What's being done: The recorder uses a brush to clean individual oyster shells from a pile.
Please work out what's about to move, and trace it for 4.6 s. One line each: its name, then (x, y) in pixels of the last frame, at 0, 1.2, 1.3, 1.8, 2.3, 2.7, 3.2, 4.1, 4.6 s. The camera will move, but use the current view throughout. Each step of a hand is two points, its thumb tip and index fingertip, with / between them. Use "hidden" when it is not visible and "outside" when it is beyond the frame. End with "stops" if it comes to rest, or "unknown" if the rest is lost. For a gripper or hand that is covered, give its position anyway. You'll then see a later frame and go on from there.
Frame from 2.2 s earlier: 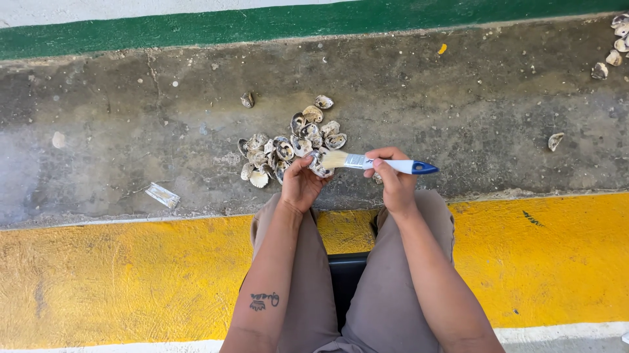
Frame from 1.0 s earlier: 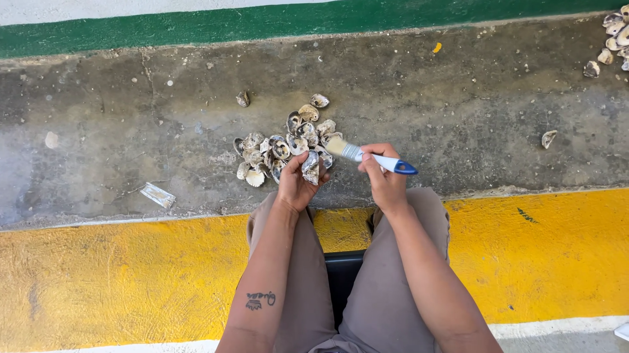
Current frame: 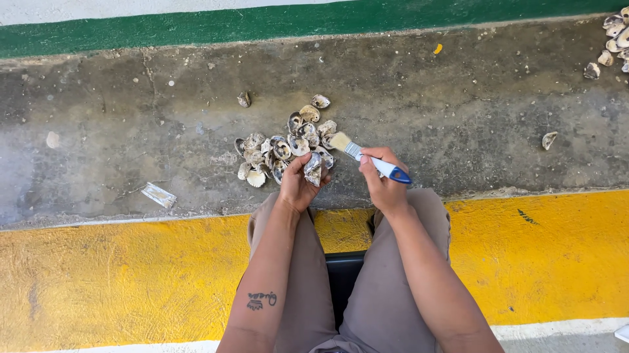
white paintbrush with blue tip: (370, 159) (370, 168) (365, 172) (396, 148) (381, 148) (388, 146) (384, 134) (367, 147) (370, 136)
gray-purple oyster shell: (313, 170) (315, 170) (316, 170) (325, 158) (334, 161) (335, 159) (323, 153) (284, 114) (284, 114)
cream speckled oyster shell: (373, 173) (373, 173) (373, 173) (373, 173) (373, 173) (373, 173) (373, 173) (349, 160) (336, 152)
left hand: (307, 155)/(317, 158) (308, 154)/(318, 156) (309, 154)/(318, 156) (337, 171)/(330, 153) (344, 180)/(338, 163) (343, 178)/(334, 162) (334, 166)/(326, 153) (321, 158)/(322, 148) (330, 159)/(336, 139)
right hand: (365, 159)/(362, 157) (364, 166)/(360, 163) (362, 167)/(357, 165) (391, 146)/(388, 144) (376, 151)/(372, 147) (384, 144)/(381, 143) (370, 145)/(369, 134) (351, 172)/(358, 153) (351, 160)/(356, 145)

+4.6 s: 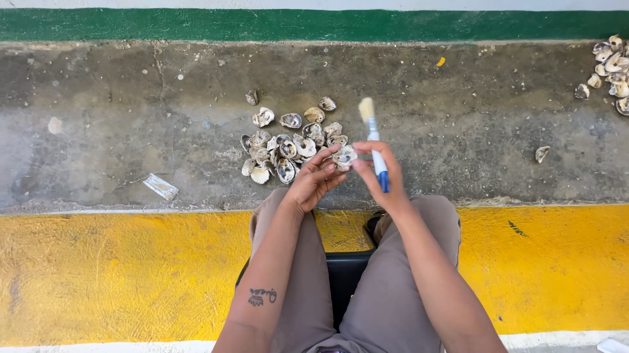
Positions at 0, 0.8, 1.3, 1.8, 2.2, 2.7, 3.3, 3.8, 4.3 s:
white paintbrush with blue tip: (374, 144) (387, 160) (392, 157) (390, 161) (383, 166) (387, 164) (382, 175) stops
left hand: (333, 166)/(338, 147) (335, 168)/(333, 147) (337, 172)/(335, 147) (336, 170)/(334, 147) (337, 174)/(331, 145) stops
right hand: (356, 166)/(361, 152) (385, 165)/(379, 159) (401, 160)/(389, 157) (403, 158)/(390, 157) (390, 159)/(384, 159) (386, 164)/(379, 159) (364, 169)/(368, 160) stops

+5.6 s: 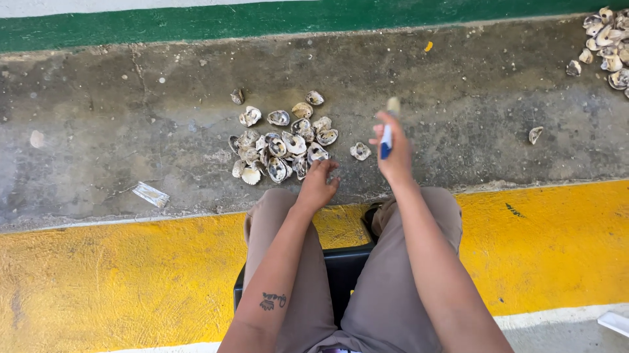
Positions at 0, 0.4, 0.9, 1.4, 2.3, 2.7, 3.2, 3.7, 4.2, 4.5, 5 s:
white paintbrush with blue tip: (388, 129) (360, 149) (345, 138) (379, 163) (356, 167) (357, 167) (361, 163) (366, 162) (372, 161) (374, 154) (377, 151)
cream speckled oyster shell: (361, 151) (348, 145) (330, 138) (322, 147) (323, 152) (324, 154) (319, 151) (327, 157) (324, 153) (330, 156) (332, 152)
left hand: (339, 180)/(336, 166) (341, 180)/(338, 169) (326, 152)/(322, 138) (312, 146)/(325, 149) (315, 150)/(319, 155) (316, 152)/(319, 158) (311, 152)/(315, 156) (322, 159)/(324, 163) (320, 160)/(319, 156) stops
right hand: (376, 130)/(381, 117) (360, 162)/(356, 146) (330, 151)/(334, 132) (373, 158)/(359, 148) (344, 163)/(344, 148) (344, 163)/(344, 150) (344, 163)/(346, 147) (348, 159)/(349, 149) (359, 155)/(356, 148) (362, 148)/(360, 145) (364, 146)/(364, 140)

